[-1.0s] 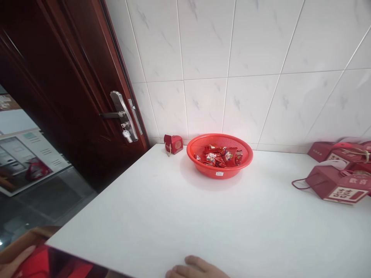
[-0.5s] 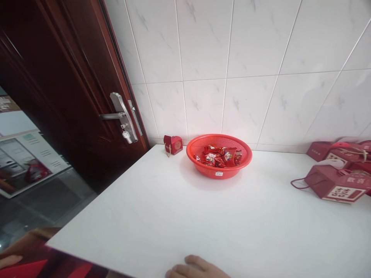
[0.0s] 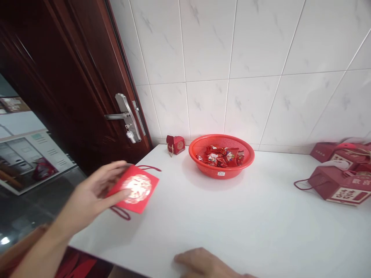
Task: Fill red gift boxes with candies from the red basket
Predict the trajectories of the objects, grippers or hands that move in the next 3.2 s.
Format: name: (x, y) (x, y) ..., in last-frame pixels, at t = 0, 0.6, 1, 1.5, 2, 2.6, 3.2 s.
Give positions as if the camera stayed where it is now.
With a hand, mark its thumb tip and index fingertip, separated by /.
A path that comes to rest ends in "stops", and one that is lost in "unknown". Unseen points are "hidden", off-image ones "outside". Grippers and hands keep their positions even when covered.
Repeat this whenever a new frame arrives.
red gift box with gold emblem and cord handles: (133, 189) (216, 197) (210, 196) (210, 196) (208, 189) (208, 189) (205, 188)
left hand: (130, 187)/(124, 164) (220, 203)/(228, 180) (214, 197)/(218, 176) (211, 187)/(216, 191) (216, 196)/(210, 191) (209, 187)/(205, 188) (188, 186)/(200, 171)

